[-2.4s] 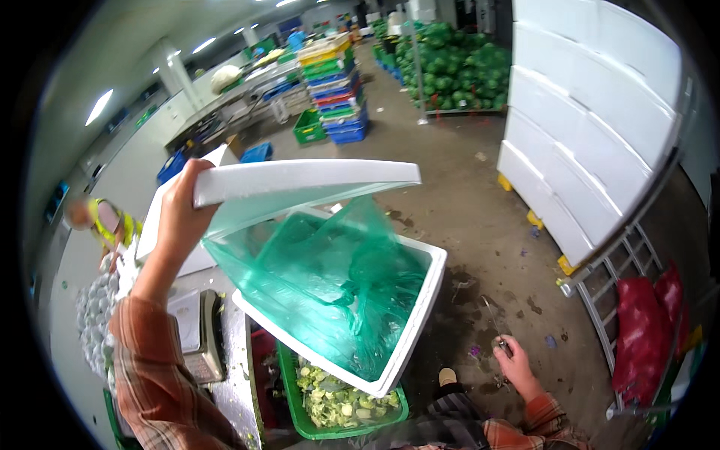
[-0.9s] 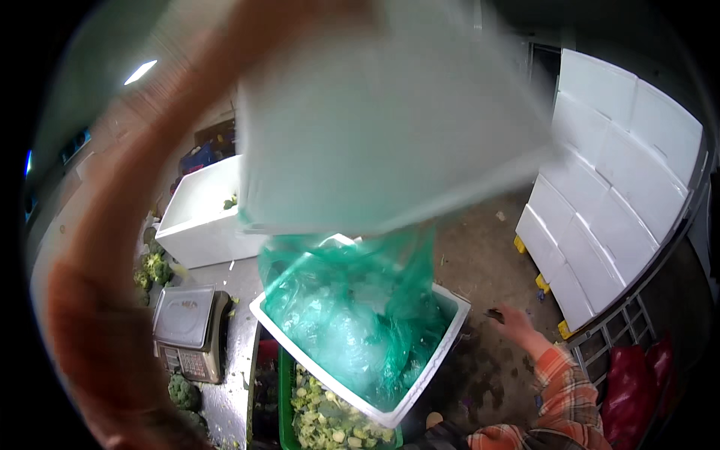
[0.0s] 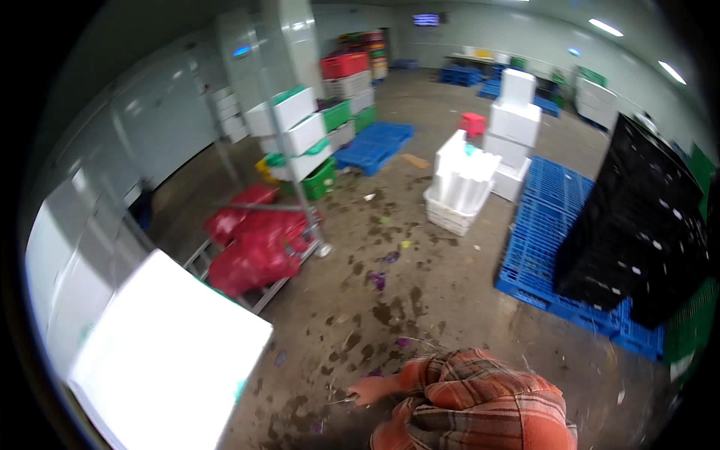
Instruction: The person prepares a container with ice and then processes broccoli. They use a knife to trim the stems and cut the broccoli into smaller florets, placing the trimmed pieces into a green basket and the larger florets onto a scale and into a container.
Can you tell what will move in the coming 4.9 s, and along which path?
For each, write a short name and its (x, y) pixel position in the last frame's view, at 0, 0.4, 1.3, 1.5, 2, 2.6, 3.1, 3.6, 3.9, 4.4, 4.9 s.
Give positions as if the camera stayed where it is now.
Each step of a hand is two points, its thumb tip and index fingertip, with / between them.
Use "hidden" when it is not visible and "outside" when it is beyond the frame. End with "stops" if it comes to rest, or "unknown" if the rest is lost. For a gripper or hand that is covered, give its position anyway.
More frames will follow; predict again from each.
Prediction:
white foam box lid: (169, 354) (316, 251) (413, 127) (433, 125) (442, 134) (428, 127) (411, 139) (435, 133) (444, 141) (446, 139) (455, 132)
knife: (341, 399) (443, 322) (523, 246) (514, 231) (489, 164) (436, 115) (413, 123) (452, 118) (468, 124) (466, 126) (488, 123)
left hand: outside (263, 329)/(257, 329) (391, 147)/(383, 145) (414, 140)/(406, 136) (431, 149)/(427, 145) (417, 140)/(414, 137) (393, 149)/(390, 151) (428, 142)/(425, 139) (441, 142)/(440, 139) (445, 139)/(445, 136) (446, 146)/(442, 142)
right hand: (357, 403)/(355, 397) (456, 329)/(460, 325) (516, 253)/(521, 257) (507, 235)/(511, 241) (485, 167)/(487, 168) (434, 120)/(440, 116) (412, 127)/(417, 129) (448, 124)/(451, 124) (465, 130)/(468, 130) (464, 129)/(466, 129) (482, 127)/(490, 130)

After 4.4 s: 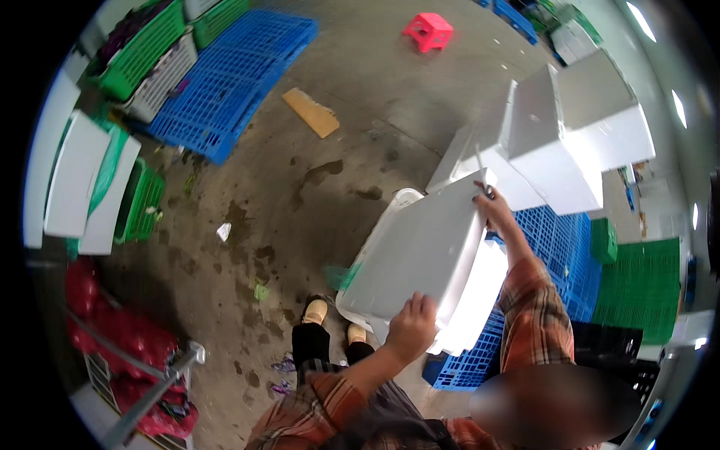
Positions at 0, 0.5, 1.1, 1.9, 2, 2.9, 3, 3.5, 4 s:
white foam box lid: (419, 253) (405, 226) (387, 177) stops
knife: (483, 174) (553, 249) (465, 436) outside outside outside outside outside outside
left hand: (426, 313)/(427, 303) (422, 353)/(412, 313) outside outside outside outside outside outside outside
right hand: (477, 194)/(477, 180) (535, 269)/(542, 264) outside outside outside outside outside outside outside

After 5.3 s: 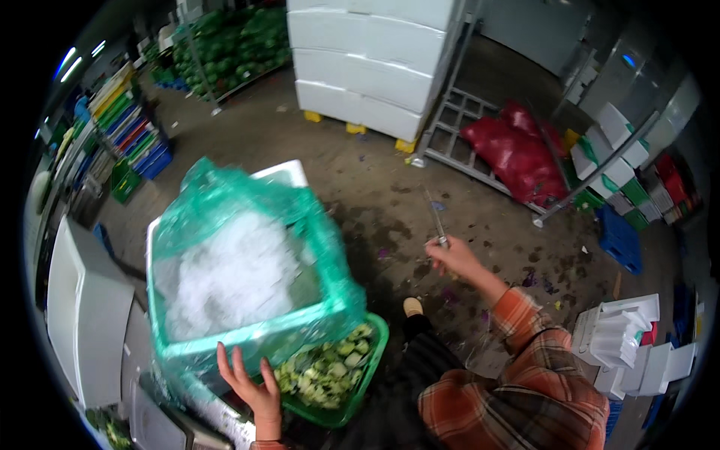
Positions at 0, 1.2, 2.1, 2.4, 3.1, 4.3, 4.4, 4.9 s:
knife: (435, 219) (245, 231) (174, 189) (157, 275) (160, 267) (144, 256) (141, 269) (180, 327)
white sheet holding crushed ice: (231, 273) (231, 273) (231, 273) (231, 273) (225, 276) (231, 281) (228, 282) (248, 292)
left hand: (260, 364)/(237, 349) (333, 219)/(317, 216) (310, 275)/(302, 286) (286, 318)/(294, 333) (291, 319)/(295, 333) (270, 232)/(277, 230) (273, 230)/(277, 230) (279, 226)/(285, 225)
right hand: (427, 246)/(428, 248) (280, 227)/(266, 235) (177, 194)/(177, 201) (169, 259)/(164, 256) (176, 255)/(170, 256) (161, 251)/(161, 253) (158, 262)/(158, 259) (188, 316)/(185, 322)

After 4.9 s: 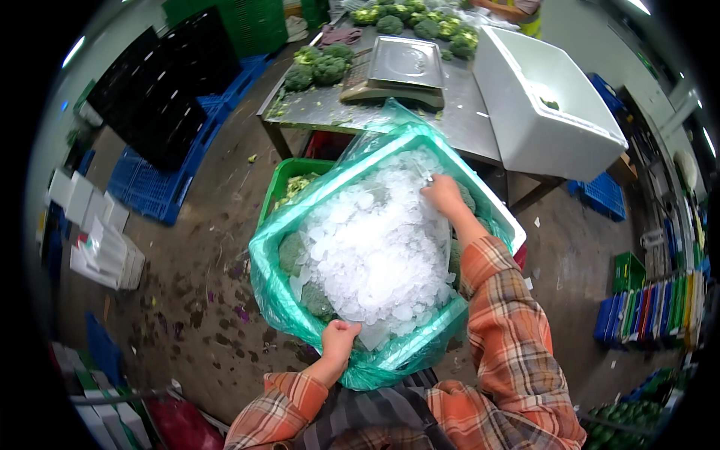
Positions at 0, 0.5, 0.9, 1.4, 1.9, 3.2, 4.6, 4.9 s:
knife: (429, 174) (439, 162) (437, 166) (532, 227) (526, 218) (559, 190) (52, 294) (48, 291)
white sheet holding crushed ice: (377, 250) (379, 247) (375, 221) (406, 262) (414, 261) (444, 253) (94, 353) (82, 341)
left hand: (359, 327)/(351, 330) (331, 288)/(326, 291) (313, 233)/(305, 236) (340, 256)/(332, 256) (354, 242)/(350, 236) (371, 259)/(369, 255) (93, 384)/(92, 385) (82, 367)/(80, 369)
right hand: (424, 190)/(429, 184) (437, 187)/(443, 185) (439, 188)/(442, 184) (499, 249)/(501, 246) (503, 244)/(505, 244) (524, 220)/(525, 218) (65, 310)/(66, 309) (58, 305)/(59, 304)

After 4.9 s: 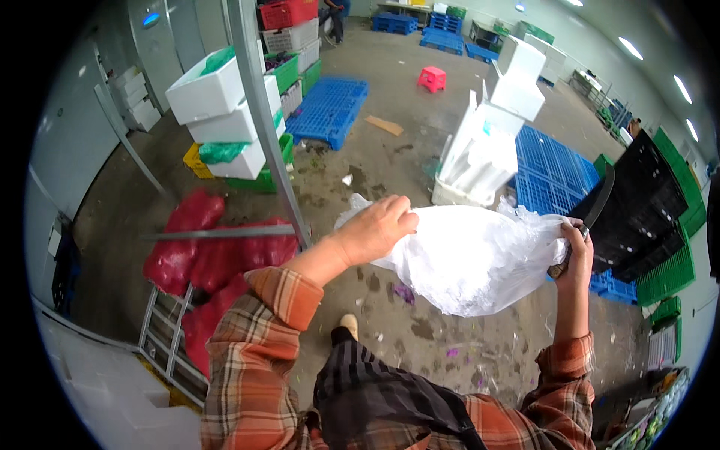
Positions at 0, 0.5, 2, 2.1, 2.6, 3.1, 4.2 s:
knife: (599, 202) (528, 88) (334, 23) (364, 42) (432, 199) (434, 295) outside
white sheet holding crushed ice: (472, 256) (444, 116) hidden hidden hidden hidden hidden
left hand: (408, 234)/(406, 230) (408, 110)/(404, 104) (260, 51)/(258, 50) (290, 63)/(289, 64) (437, 153)/(444, 159) (480, 196)/(488, 202) (592, 375)/(591, 378)
right hand: (567, 227)/(565, 225) (505, 103)/(506, 105) (325, 32)/(325, 35) (353, 49)/(353, 52) (416, 187)/(410, 189) (430, 273)/(426, 273) (510, 440)/(509, 438)

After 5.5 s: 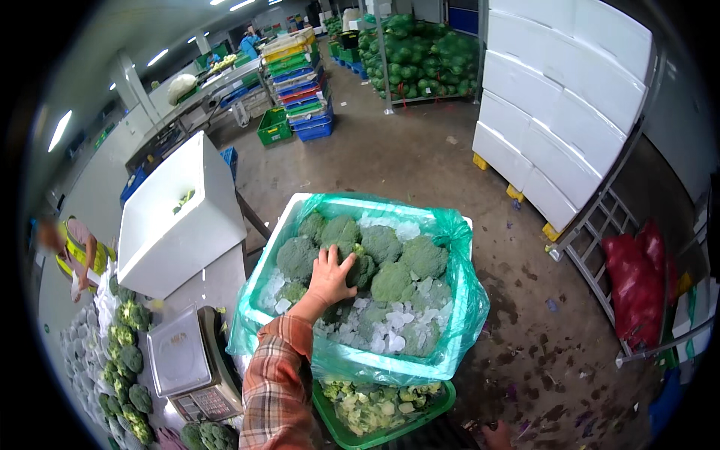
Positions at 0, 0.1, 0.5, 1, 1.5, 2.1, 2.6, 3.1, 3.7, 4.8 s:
knife: hidden hidden (398, 399) (297, 446) (285, 444) (282, 427) outside (292, 418) outside outside
broccoli head: (353, 268) (346, 264) (280, 414) outside outside (260, 447) outside (269, 448) outside outside
left hand: (352, 289)/(353, 253) (346, 287)/(341, 249) (271, 431)/(250, 415) outside outside outside/(237, 447) outside/(233, 441) outside outside outside/(241, 445)
right hand: (484, 423)/(487, 418) (475, 424)/(479, 420) (409, 420)/(410, 414) outside/(303, 445) outside/(306, 449) (297, 443)/(300, 439) outside (306, 437)/(312, 434) outside outside/(305, 448)

